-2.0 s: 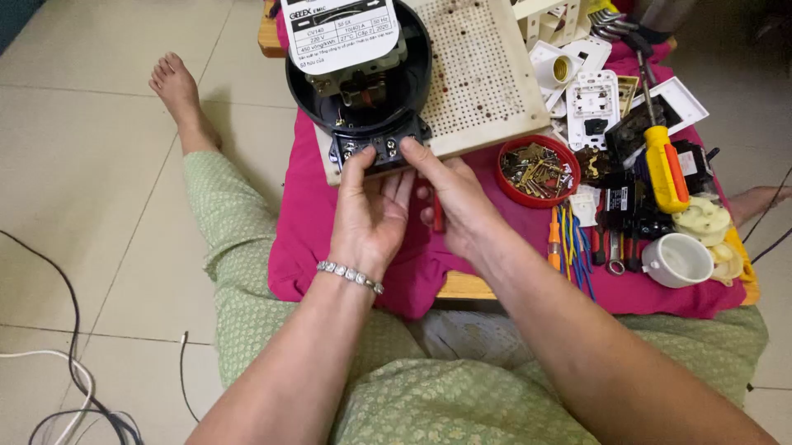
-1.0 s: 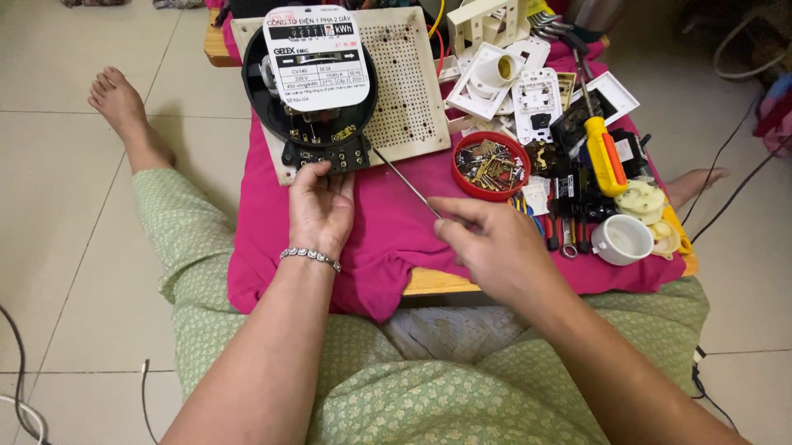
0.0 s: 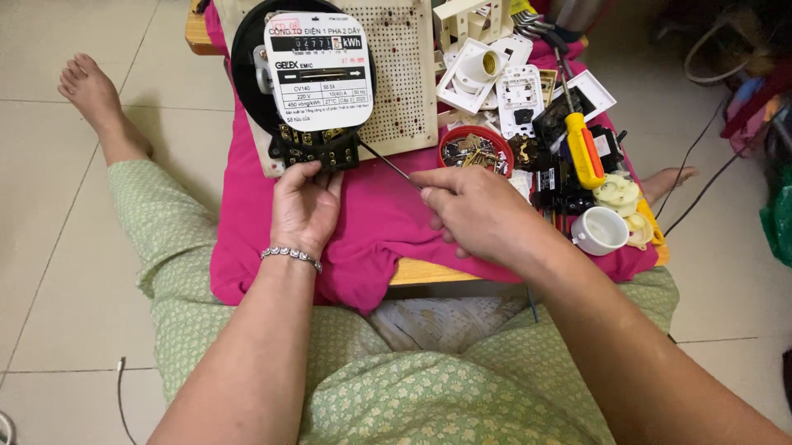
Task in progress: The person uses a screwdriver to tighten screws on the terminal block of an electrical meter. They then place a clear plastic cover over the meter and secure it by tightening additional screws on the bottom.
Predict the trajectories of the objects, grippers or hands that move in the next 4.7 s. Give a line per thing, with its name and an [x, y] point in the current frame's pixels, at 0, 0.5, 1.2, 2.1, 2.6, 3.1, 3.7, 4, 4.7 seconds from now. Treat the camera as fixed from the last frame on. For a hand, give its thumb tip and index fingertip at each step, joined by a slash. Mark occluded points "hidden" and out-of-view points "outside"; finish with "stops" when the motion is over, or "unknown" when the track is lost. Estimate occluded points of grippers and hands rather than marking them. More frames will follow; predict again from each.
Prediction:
long screwdriver with red handle: [418, 185] [414, 190] [417, 190] [403, 195] [423, 193] [421, 189] [420, 187] [424, 178] [426, 174]
right hand: [430, 197]/[415, 184] [419, 185]/[413, 188] [422, 185]/[411, 178] [400, 211]/[388, 191] [421, 208]/[407, 185] [434, 211]/[417, 192] [413, 204]/[419, 196] [431, 188]/[415, 190] [436, 179]/[423, 189]

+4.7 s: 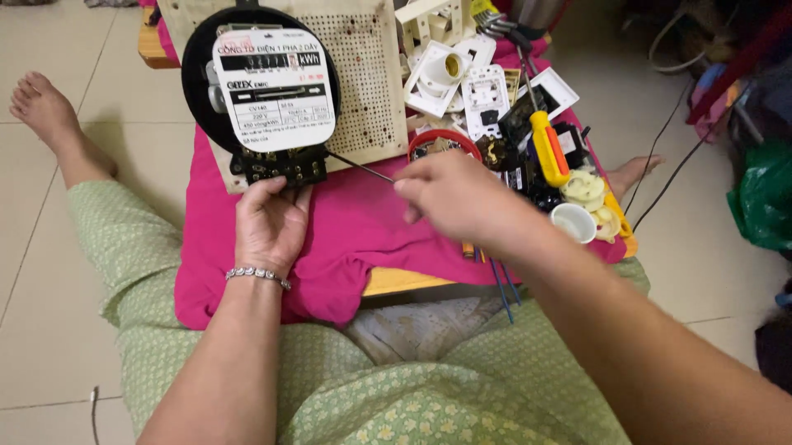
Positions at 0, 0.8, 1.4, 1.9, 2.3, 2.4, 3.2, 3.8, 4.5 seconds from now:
long screwdriver with red handle: [396, 182] [397, 195] [394, 192] [394, 190] [393, 198] [389, 190] [398, 190] [396, 186] [386, 190]
right hand: [405, 187]/[394, 196] [414, 190]/[405, 201] [413, 190]/[407, 198] [406, 191]/[396, 209] [395, 210]/[393, 198] [398, 205]/[388, 198] [420, 188]/[410, 194] [423, 184]/[406, 193] [383, 193]/[388, 205]

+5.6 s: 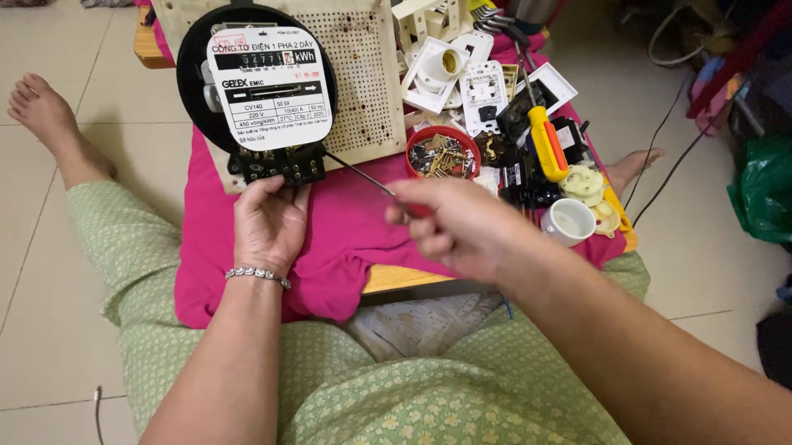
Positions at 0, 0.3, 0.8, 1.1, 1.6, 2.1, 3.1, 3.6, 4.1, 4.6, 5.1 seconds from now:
black electric meter with white faceplate: [262, 94] [267, 96] [261, 95] [225, 89] [270, 88] [305, 83] [372, 98] [335, 101] [311, 89] [305, 103] [307, 111]
cream perforated mounting board: [334, 82] [337, 86] [331, 87] [307, 75] [352, 79] [387, 79] [416, 102] [386, 90] [331, 54] [316, 52] [317, 54]
long screwdriver with red handle: [392, 194] [391, 192] [384, 199] [412, 191] [449, 168] [409, 195] [447, 205] [453, 184] [461, 205] [436, 227] [428, 220]
left hand: [278, 177]/[273, 163] [278, 179]/[273, 162] [278, 176]/[272, 161] [261, 173]/[258, 161] [307, 176]/[303, 167] [341, 172]/[337, 165] [330, 130]/[340, 139] [335, 158]/[337, 161] [338, 152]/[328, 147] [336, 159]/[329, 156] [338, 162]/[330, 156]
right hand: [397, 181]/[392, 196] [393, 198]/[382, 191] [394, 190]/[387, 198] [394, 201]/[396, 206] [411, 158]/[429, 158] [405, 134]/[411, 158] [447, 148]/[455, 158] [445, 109]/[443, 132] [470, 252]/[469, 209] [454, 253]/[438, 223] [434, 244]/[418, 221]

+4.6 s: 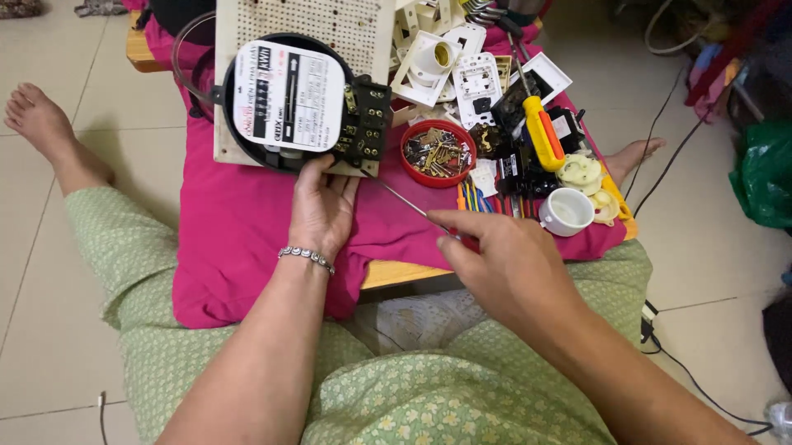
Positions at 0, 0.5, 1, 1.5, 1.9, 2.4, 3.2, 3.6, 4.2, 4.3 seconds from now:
black electric meter with white faceplate: [301, 103] [302, 111] [304, 110] [312, 110] [313, 110] [310, 109] [313, 113] [317, 118] stops
long screwdriver with red handle: [433, 220] [424, 214] [426, 213] [426, 214] [425, 210] [415, 199] [427, 210] [431, 212] [425, 217] [428, 224]
left hand: [333, 157]/[326, 155] [335, 160]/[327, 154] [337, 161]/[327, 155] [343, 160]/[326, 150] [342, 165]/[323, 151] [340, 165]/[324, 154] [339, 168]/[320, 153] stops
right hand: [451, 245]/[436, 216] [431, 236]/[415, 214] [440, 232]/[428, 211] [436, 230]/[423, 215] [429, 227]/[412, 215] [434, 216]/[418, 208] [442, 205]/[426, 209] [445, 233]/[442, 230] [432, 236]/[434, 236] [433, 238]/[424, 235]

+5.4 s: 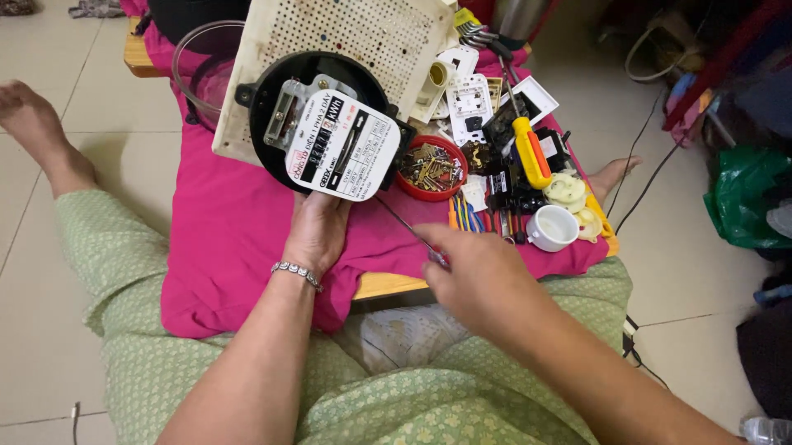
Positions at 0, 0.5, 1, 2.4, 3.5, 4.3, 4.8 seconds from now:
black electric meter with white faceplate: [330, 131] [328, 128] [320, 126] [319, 124] [317, 121] [322, 127] [326, 126]
cream perforated mounting board: [338, 68] [336, 63] [324, 57] stops
long screwdriver with red handle: [428, 246] [429, 239] [428, 233] [424, 231] [435, 221] [431, 232] [424, 235]
left hand: [345, 183]/[329, 163] [343, 177]/[329, 161] [344, 174]/[330, 160] [341, 173]/[333, 157] [347, 169]/[343, 154] stops
right hand: [428, 268]/[416, 224] [424, 237]/[419, 251] [449, 229]/[434, 235] [432, 245]/[419, 218] [452, 219]/[447, 229] [431, 219]/[422, 226] [422, 219]/[415, 227]

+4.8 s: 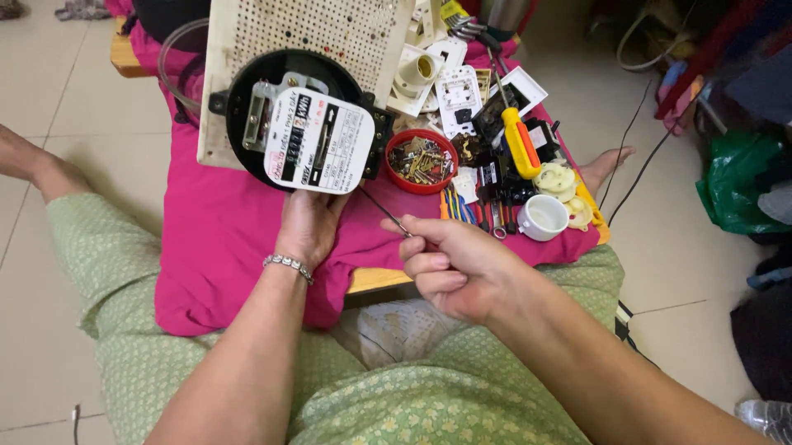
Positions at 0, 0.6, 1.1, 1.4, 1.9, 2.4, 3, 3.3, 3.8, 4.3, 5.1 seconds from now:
black electric meter with white faceplate: [309, 130] [280, 116] [230, 142] [223, 183] [237, 194] [251, 180] [256, 184] [257, 181] [251, 179] [248, 177] [253, 183]
cream perforated mounting board: [306, 62] [286, 60] [320, 117] [314, 178] [305, 208] [304, 203] [311, 204] [312, 200] stops
long screwdriver with red handle: [408, 235] [418, 235] [485, 183] [456, 180] [416, 192] [420, 191] [421, 200] [421, 198] [415, 202] [445, 173] [384, 176]
left hand: [332, 173]/[331, 154] [316, 163]/[313, 154] [228, 198]/[262, 200] [201, 234]/[241, 244] [200, 235]/[225, 248] [211, 211]/[226, 219] [212, 213]/[201, 226] [213, 205]/[215, 219] [256, 226]/[209, 178] [251, 237]/[184, 204] [207, 245]/[197, 215]
right hand: [405, 219]/[398, 227] [421, 246]/[418, 258] [485, 168]/[475, 187] [449, 164]/[446, 184] [396, 228]/[410, 213] [399, 232]/[413, 217] [405, 241]/[414, 226] [407, 236]/[414, 224] [403, 229]/[408, 224] [438, 189]/[433, 202] [383, 197]/[387, 175]

